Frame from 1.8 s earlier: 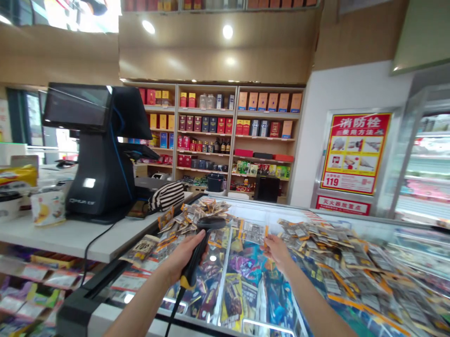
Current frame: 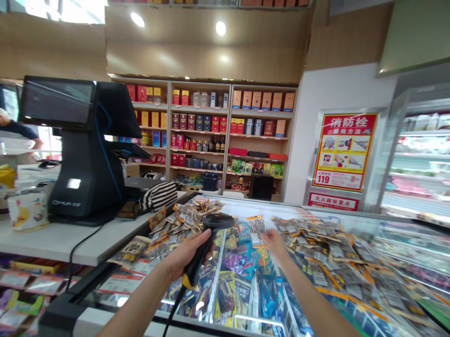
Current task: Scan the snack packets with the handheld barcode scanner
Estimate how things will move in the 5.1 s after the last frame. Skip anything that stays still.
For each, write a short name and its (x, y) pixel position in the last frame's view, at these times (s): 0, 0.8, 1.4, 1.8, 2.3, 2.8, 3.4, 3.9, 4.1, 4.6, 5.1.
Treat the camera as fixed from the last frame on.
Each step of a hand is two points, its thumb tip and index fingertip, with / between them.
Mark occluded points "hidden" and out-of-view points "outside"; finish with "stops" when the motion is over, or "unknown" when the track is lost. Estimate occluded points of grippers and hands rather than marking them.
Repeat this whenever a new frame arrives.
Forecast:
black and yellow barcode scanner: (204, 245) (208, 243) (219, 242) (196, 240) (170, 245) (152, 257) (198, 254) (211, 256) (214, 251) (214, 247) (186, 248)
orange-edged clear snack packet: hidden hidden hidden hidden hidden (210, 236) (256, 234) (257, 236) (257, 235) (261, 232) (303, 247)
left hand: (211, 231)/(214, 243) (213, 232)/(216, 242) (222, 230)/(226, 240) (202, 228)/(204, 241) (176, 232)/(180, 243) (161, 240)/(167, 249) (202, 237)/(207, 249) (217, 240)/(221, 252) (218, 237)/(223, 248) (219, 233)/(223, 245) (194, 233)/(196, 247)

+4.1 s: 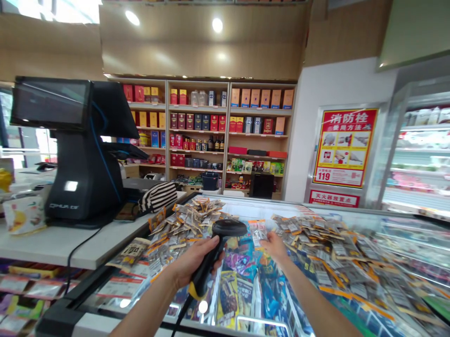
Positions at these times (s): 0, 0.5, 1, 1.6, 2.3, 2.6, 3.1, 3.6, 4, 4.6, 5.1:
black and yellow barcode scanner: (214, 253) (214, 249) (185, 250) (167, 253) (181, 249) (187, 250) (203, 253) (192, 249) (180, 239) (142, 247) (167, 250)
orange-edged clear snack packet: (258, 234) (262, 231) (305, 245) hidden hidden hidden hidden hidden hidden hidden hidden
orange-edged clear snack packet: hidden hidden hidden (231, 223) (240, 237) (250, 234) (254, 229) (270, 229) (304, 243) hidden hidden
tan-edged clear snack packet: hidden hidden hidden hidden hidden hidden hidden hidden hidden (214, 219) (230, 224)
left hand: (218, 238)/(224, 250) (220, 234)/(223, 246) (193, 234)/(196, 248) (174, 237)/(177, 250) (185, 236)/(192, 249) (192, 235)/(197, 249) (209, 238)/(212, 250) (200, 235)/(202, 247) (185, 227)/(187, 238) (148, 233)/(155, 243) (172, 235)/(178, 247)
right hand: (262, 241)/(264, 241) (265, 237)/(268, 237) (314, 241)/(315, 241) (241, 230)/(239, 227) (242, 248)/(246, 243) (252, 239)/(253, 237) (255, 235)/(257, 233) (274, 233)/(276, 232) (306, 239)/(310, 236) (216, 220)/(216, 227) unknown

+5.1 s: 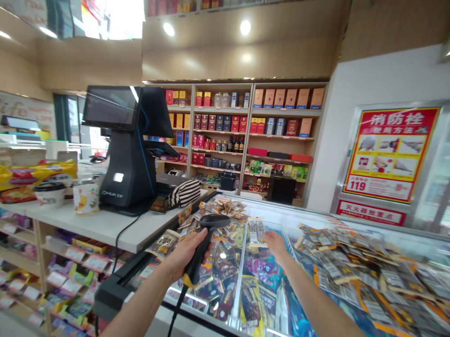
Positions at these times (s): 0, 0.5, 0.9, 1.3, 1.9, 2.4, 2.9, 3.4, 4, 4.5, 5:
black and yellow barcode scanner: (202, 244) (232, 256) (238, 248) (234, 240) (202, 240) (210, 244) (220, 246) (229, 247) (238, 248) (243, 249) (244, 248)
tan-edged clear snack packet: (255, 227) (273, 234) (277, 235) (325, 241) hidden hidden hidden hidden hidden hidden hidden
tan-edged clear snack packet: hidden hidden hidden hidden hidden (254, 232) (256, 237) (277, 236) (283, 237) stops
left hand: (207, 231)/(211, 244) (238, 240)/(243, 251) (244, 235)/(247, 247) (239, 228)/(242, 239) (206, 228)/(211, 238) (213, 231)/(217, 246) (225, 231)/(229, 244) (234, 231)/(238, 245) (245, 234)/(248, 246) (249, 237)/(254, 248) (248, 237)/(251, 248)

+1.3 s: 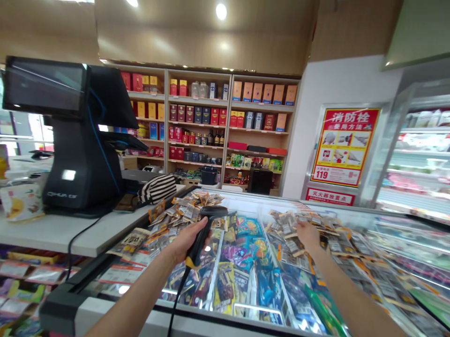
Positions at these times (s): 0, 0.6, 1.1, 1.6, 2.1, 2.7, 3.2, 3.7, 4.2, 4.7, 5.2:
black and yellow barcode scanner: (202, 231) (169, 236) (177, 238) (186, 239) (195, 239) (205, 238) (210, 239) (211, 238) (196, 234) (192, 236) (146, 244)
tan-edged clear snack packet: hidden hidden (228, 222) (230, 227) (249, 224) (254, 224) (255, 223) (257, 223) (299, 223) (295, 231) hidden
left hand: (207, 219)/(211, 230) (174, 223)/(179, 232) (181, 225)/(185, 239) (192, 224)/(196, 235) (200, 223)/(206, 235) (211, 225)/(215, 235) (215, 226)/(221, 236) (215, 227)/(217, 237) (202, 222)/(206, 236) (199, 223)/(202, 236) (154, 229)/(160, 240)
right hand: (297, 225)/(295, 225) (218, 226)/(219, 220) (240, 223)/(238, 226) (236, 241)/(230, 230) (256, 226)/(251, 225) (260, 226)/(256, 225) (262, 226)/(258, 225) (262, 226)/(259, 224) (308, 222)/(303, 220) (304, 227)/(303, 221) (207, 226)/(209, 224)

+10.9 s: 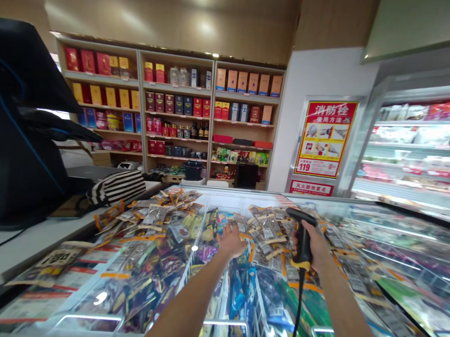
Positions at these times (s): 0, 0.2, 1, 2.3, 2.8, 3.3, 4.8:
black and yellow barcode scanner: (303, 237) (305, 238) (257, 241) (254, 240) (298, 229) (294, 231) (220, 241)
orange-edged clear snack packet: (131, 256) (131, 256) (166, 254) (203, 226) (224, 223) (243, 221) hidden
left hand: (247, 243)/(237, 227) (232, 238)/(224, 223) (162, 251)/(167, 244) (198, 227)/(199, 217) unknown
right hand: (300, 223)/(297, 227) (304, 223)/(300, 227) (256, 226)/(251, 233) (256, 222)/(245, 228) (296, 217)/(291, 221) (294, 219)/(288, 221) (220, 218)/(210, 229)

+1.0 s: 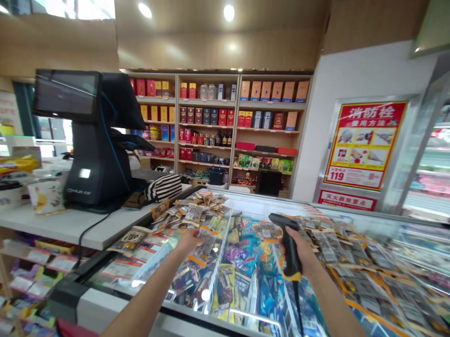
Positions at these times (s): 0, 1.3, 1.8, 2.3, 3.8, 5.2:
black and yellow barcode scanner: (289, 243) (287, 242) (333, 238) (328, 240) (256, 237) (322, 234)
orange-edged clear snack packet: (204, 245) (234, 226) (253, 225) (270, 225) hidden hidden
left hand: (201, 243)/(205, 237) (230, 225)/(231, 217) unknown
right hand: (287, 229)/(283, 236) (288, 225)/(278, 230) (331, 226)/(325, 229) (328, 228)/(322, 229) (256, 217)/(247, 226) (319, 222)/(313, 225)

